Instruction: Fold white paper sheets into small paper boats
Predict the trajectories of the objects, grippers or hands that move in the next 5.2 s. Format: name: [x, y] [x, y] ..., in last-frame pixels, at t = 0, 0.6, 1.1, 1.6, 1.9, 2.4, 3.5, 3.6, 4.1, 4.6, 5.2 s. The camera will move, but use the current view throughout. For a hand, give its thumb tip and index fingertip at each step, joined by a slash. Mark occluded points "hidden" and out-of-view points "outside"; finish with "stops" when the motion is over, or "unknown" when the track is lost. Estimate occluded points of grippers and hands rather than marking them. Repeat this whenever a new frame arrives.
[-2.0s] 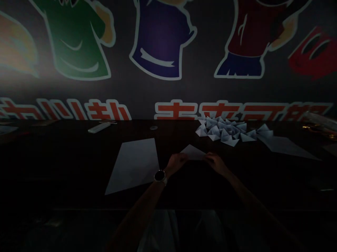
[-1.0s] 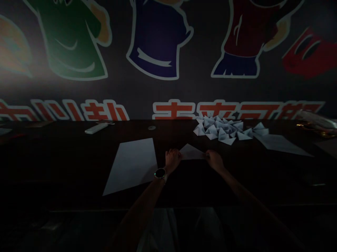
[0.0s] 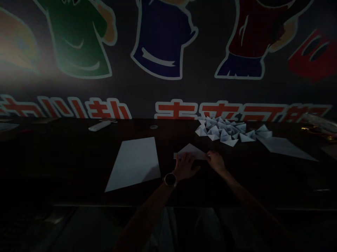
left hand: [200, 168]/[196, 157] [198, 168]/[196, 158] [195, 167]/[195, 157] [196, 166]/[195, 157] [195, 167]/[196, 158] [178, 170]/[177, 159] [184, 154]/[184, 154] [184, 153]/[183, 153] [184, 151]/[182, 151] [184, 151]/[181, 148] [199, 162]/[198, 154]
right hand: [204, 155]/[207, 156] [210, 154]/[211, 153] [198, 169]/[197, 157] [204, 164]/[205, 152] [200, 162]/[194, 158] [201, 165]/[195, 156] [200, 154]/[199, 155] [200, 153]/[199, 155] [201, 152]/[203, 153] [206, 153]/[208, 153] [207, 153]/[208, 153]

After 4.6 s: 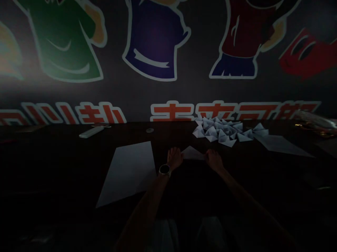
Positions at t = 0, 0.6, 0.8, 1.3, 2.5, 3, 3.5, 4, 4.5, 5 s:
left hand: [182, 154]/[180, 152] [199, 166]/[197, 157] [194, 165]/[193, 157] [189, 166]/[189, 157] [183, 162]/[184, 157] [183, 163]/[181, 161] [184, 164]/[184, 163] [185, 159]/[185, 156] [193, 170]/[195, 161] [185, 160]/[183, 159]
right hand: [205, 155]/[207, 155] [206, 155]/[207, 155] [206, 155]/[207, 155] [200, 156]/[197, 148] [206, 161]/[208, 160] [212, 165]/[211, 167] [211, 166]/[207, 165] [208, 161]/[209, 162] [200, 173]/[199, 160] [206, 171]/[208, 162]

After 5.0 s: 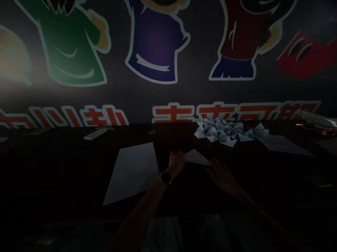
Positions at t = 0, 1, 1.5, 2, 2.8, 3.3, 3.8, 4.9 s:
white paper folded into a triangle: [196, 157] [193, 170] [194, 179] [194, 183] [193, 181] [193, 185] [193, 179] [186, 167]
left hand: [186, 160]/[185, 159] [194, 161]/[189, 155] [186, 154]/[187, 156] [186, 152]/[186, 157] [188, 153]/[189, 155] [189, 156]/[187, 151] [193, 157]/[194, 162] [183, 149]/[187, 153]
right hand: [208, 171]/[209, 162] [194, 152]/[190, 155] [190, 157]/[186, 156] [191, 160]/[184, 152] [192, 157]/[186, 153] [191, 156]/[189, 158] [194, 153]/[193, 153] [186, 165]/[186, 155]

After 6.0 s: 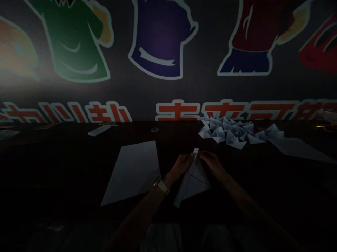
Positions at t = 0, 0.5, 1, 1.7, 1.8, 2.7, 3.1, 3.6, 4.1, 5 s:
white paper folded into a triangle: [194, 180] [192, 182] [193, 183] [192, 185] [190, 182] [196, 150] [200, 160] [191, 158] [186, 150] [183, 149]
left hand: [196, 155]/[196, 163] [195, 154]/[190, 164] [195, 155]/[192, 166] [193, 152]/[191, 156] [187, 149]/[186, 154] [190, 152]/[191, 149] [196, 157]/[196, 156] [186, 149]/[189, 151] [180, 146]/[182, 146] [179, 145]/[182, 147]
right hand: [199, 154]/[197, 156] [200, 151]/[198, 150] [197, 154]/[195, 155] [194, 156]/[194, 160] [192, 158]/[192, 164] [199, 159]/[199, 165] [205, 154]/[202, 147] [199, 150]/[198, 149] [187, 166]/[187, 167] [186, 164]/[190, 166]

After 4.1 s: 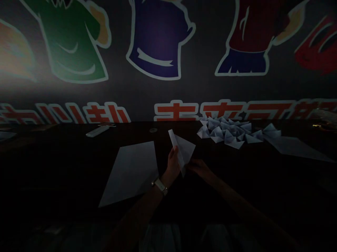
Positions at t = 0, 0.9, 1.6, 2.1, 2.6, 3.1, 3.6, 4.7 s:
white paper folded into a triangle: [184, 150] [181, 150] [176, 144] [173, 145] [177, 146] [189, 151] [196, 160] [193, 161]
left hand: [178, 146]/[181, 147] [177, 146]/[180, 147] [173, 143]/[181, 141] [169, 142]/[176, 144] [172, 144]/[186, 145] [189, 164]/[190, 161] [177, 168]/[178, 167] [180, 163]/[181, 164]
right hand: [185, 166]/[186, 167] [184, 164]/[188, 166] [188, 160]/[185, 162] [187, 162]/[186, 163] [196, 154]/[195, 154] [199, 162]/[192, 155] [196, 170]/[194, 171] [196, 163]/[195, 164]

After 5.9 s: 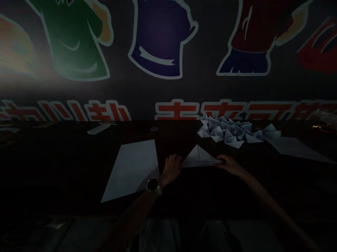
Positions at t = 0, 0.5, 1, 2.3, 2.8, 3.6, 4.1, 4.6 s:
white paper folded into a triangle: [199, 157] [192, 168] [200, 169] [198, 178] [197, 177] [197, 175] [197, 177] [195, 178]
left hand: [183, 163]/[182, 161] [200, 154]/[208, 169] [196, 151]/[197, 152] [197, 150]/[197, 156] [197, 150]/[196, 157] [195, 148]/[195, 156] [190, 148]/[190, 149] [194, 148]/[194, 150]
right hand: [214, 163]/[215, 162] [208, 159]/[208, 156] [199, 146]/[196, 142] [200, 149]/[198, 149] [199, 147]/[199, 147] [199, 147]/[196, 149] [194, 149]/[195, 152] [190, 154]/[192, 155]

